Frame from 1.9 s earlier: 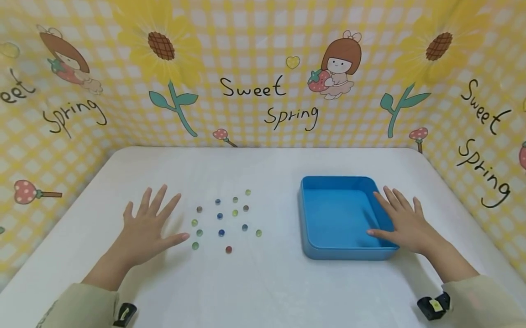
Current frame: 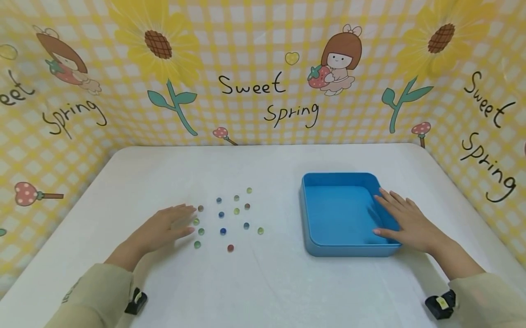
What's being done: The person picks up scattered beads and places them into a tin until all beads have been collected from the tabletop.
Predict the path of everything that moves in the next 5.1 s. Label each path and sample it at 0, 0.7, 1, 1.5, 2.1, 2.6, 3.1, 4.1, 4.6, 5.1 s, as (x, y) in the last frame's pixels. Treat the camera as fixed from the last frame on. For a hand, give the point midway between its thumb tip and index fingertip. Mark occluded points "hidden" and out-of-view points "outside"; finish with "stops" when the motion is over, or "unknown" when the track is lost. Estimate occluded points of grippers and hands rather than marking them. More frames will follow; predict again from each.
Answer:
yellow-green glass bead: (196, 221) (196, 221) (196, 221) (196, 222) (196, 222) (193, 218) (192, 214) (231, 213) (258, 211) (278, 207)
left hand: (188, 218) (188, 219) (188, 221) (188, 222) (189, 221) (185, 217) (185, 214) (222, 213) (249, 211) (268, 208)

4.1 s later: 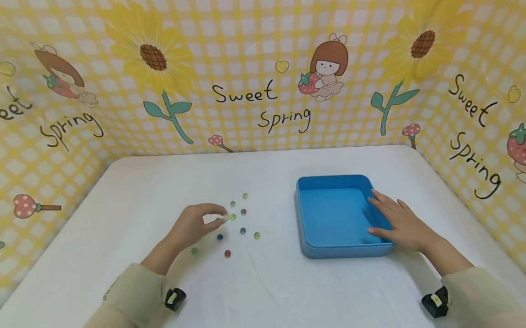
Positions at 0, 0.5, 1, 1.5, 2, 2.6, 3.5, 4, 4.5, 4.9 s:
yellow-green glass bead: (226, 217) (253, 214) (272, 210) (286, 210) (305, 211) (322, 214) (339, 218) (336, 226) stops
left hand: (218, 217) (244, 214) (263, 211) (277, 209) (296, 211) (313, 215) (331, 220) (329, 226) stops

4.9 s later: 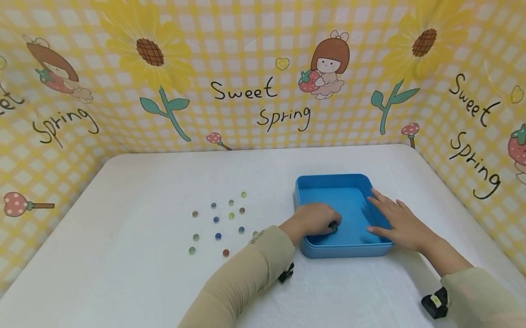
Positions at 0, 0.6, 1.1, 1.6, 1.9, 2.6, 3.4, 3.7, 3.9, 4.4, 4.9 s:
left hand: (326, 228) (331, 222) (321, 211) (303, 210) (289, 209) (253, 206) (214, 202) (202, 203) (195, 204) (189, 211) (188, 212)

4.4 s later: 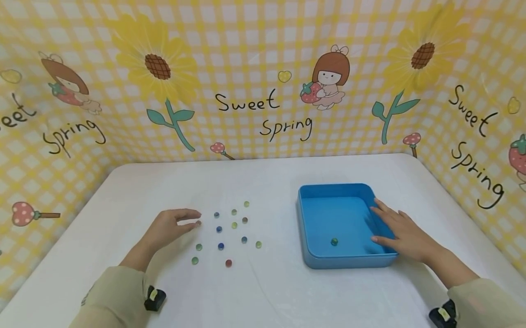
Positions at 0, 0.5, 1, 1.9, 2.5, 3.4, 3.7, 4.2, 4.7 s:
brown glass bead: (198, 223) (198, 223) (198, 223) (198, 222) (199, 222) (214, 206) (226, 207) (252, 207) (279, 210)
left hand: (192, 219) (191, 220) (190, 220) (192, 223) (193, 222) (208, 205) (219, 207) (245, 209) (270, 211)

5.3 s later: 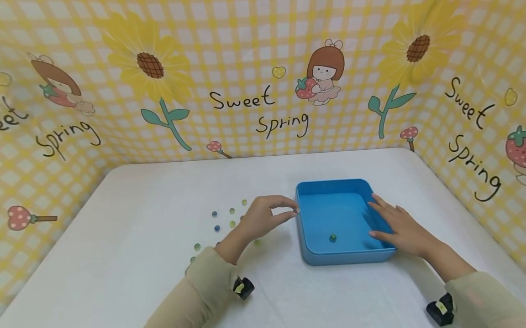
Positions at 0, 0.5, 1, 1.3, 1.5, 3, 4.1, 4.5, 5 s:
brown glass bead: (297, 210) (314, 213) (329, 219) (336, 222) (338, 224) (333, 230) stops
left hand: (287, 210) (305, 214) (319, 219) (327, 221) (330, 223) (326, 226) (297, 221) (264, 222) (233, 220)

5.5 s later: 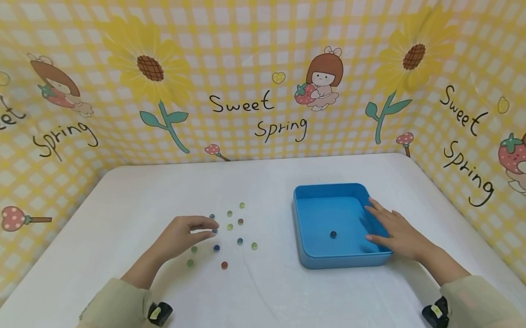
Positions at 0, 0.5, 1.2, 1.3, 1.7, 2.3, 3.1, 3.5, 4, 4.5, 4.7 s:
green glass bead: (194, 250) (194, 250) (194, 250) (194, 250) (194, 250) (194, 249) (202, 237) (216, 230) (245, 224) (270, 221) (281, 222)
left hand: (209, 230) (195, 236) (190, 242) (190, 242) (190, 244) (189, 245) (196, 236) (211, 231) (239, 224) (263, 220) (273, 220)

